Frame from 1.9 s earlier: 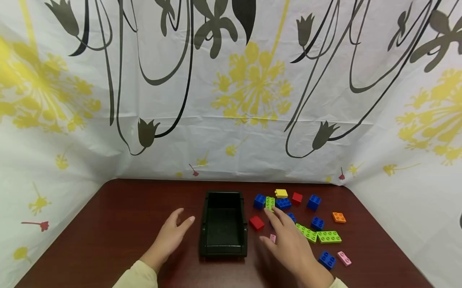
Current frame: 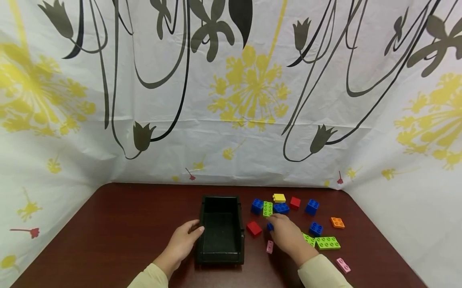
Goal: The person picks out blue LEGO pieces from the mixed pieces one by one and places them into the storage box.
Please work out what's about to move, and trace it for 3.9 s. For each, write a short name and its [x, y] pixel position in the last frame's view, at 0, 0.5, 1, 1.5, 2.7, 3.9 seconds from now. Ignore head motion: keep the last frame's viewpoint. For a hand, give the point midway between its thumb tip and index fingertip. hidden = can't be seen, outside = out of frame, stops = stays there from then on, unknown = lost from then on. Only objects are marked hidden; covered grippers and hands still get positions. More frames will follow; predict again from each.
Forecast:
blue square LEGO brick: [271, 227] [270, 230] [269, 230] [269, 230] [253, 222] [218, 235]
right hand: [273, 228] [274, 231] [275, 230] [274, 230] [253, 223] [219, 235]

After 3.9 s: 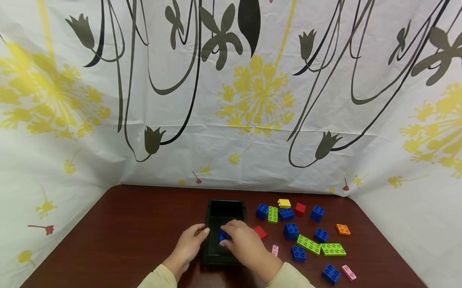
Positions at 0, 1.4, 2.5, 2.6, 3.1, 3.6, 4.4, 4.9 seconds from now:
blue square LEGO brick: [224, 236] [213, 245] stops
right hand: [225, 237] [214, 247] [216, 249] [216, 249] [220, 238] [239, 226] [265, 228] [276, 237]

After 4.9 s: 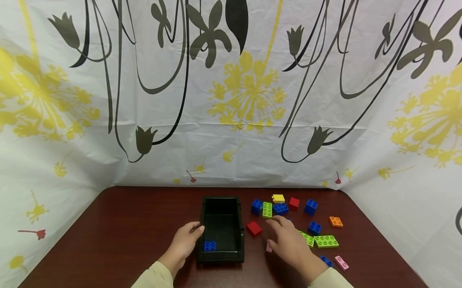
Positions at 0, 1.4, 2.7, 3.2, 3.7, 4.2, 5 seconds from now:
blue square LEGO brick: hidden [291, 247] [291, 245] [284, 238] [273, 231] [263, 226] [242, 224]
right hand: [270, 233] [291, 249] [291, 247] [284, 240] [273, 232] [262, 229] [242, 226]

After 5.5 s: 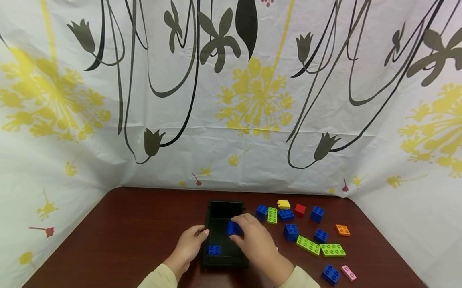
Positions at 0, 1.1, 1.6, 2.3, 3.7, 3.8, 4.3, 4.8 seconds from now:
blue square LEGO brick: [234, 229] [218, 231] [216, 234] [214, 237] [212, 242] [211, 242] [210, 243] [214, 241]
right hand: [234, 230] [219, 233] [218, 236] [216, 238] [214, 242] [213, 241] [214, 240] [215, 238]

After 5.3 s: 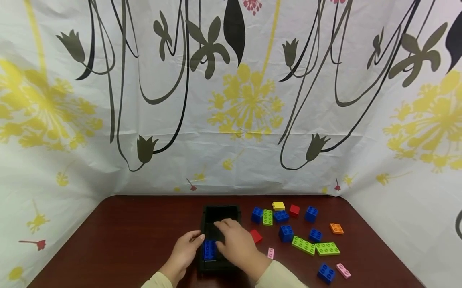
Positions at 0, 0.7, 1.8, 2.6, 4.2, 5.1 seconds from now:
right hand: [219, 234] [242, 222] [269, 225] [277, 230] [285, 232] [282, 234]

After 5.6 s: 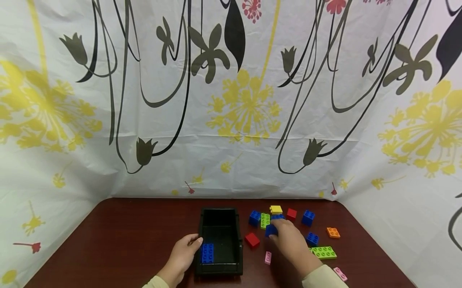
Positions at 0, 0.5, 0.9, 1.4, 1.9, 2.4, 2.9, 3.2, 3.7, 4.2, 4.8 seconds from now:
blue square LEGO brick: [272, 230] [261, 222] [250, 218] [234, 220] [227, 223] [220, 227] [216, 230] [214, 231] [210, 233] [208, 237] hidden
right hand: [274, 231] [263, 223] [252, 220] [237, 220] [229, 224] [223, 228] [218, 231] [216, 232] [213, 233] stops

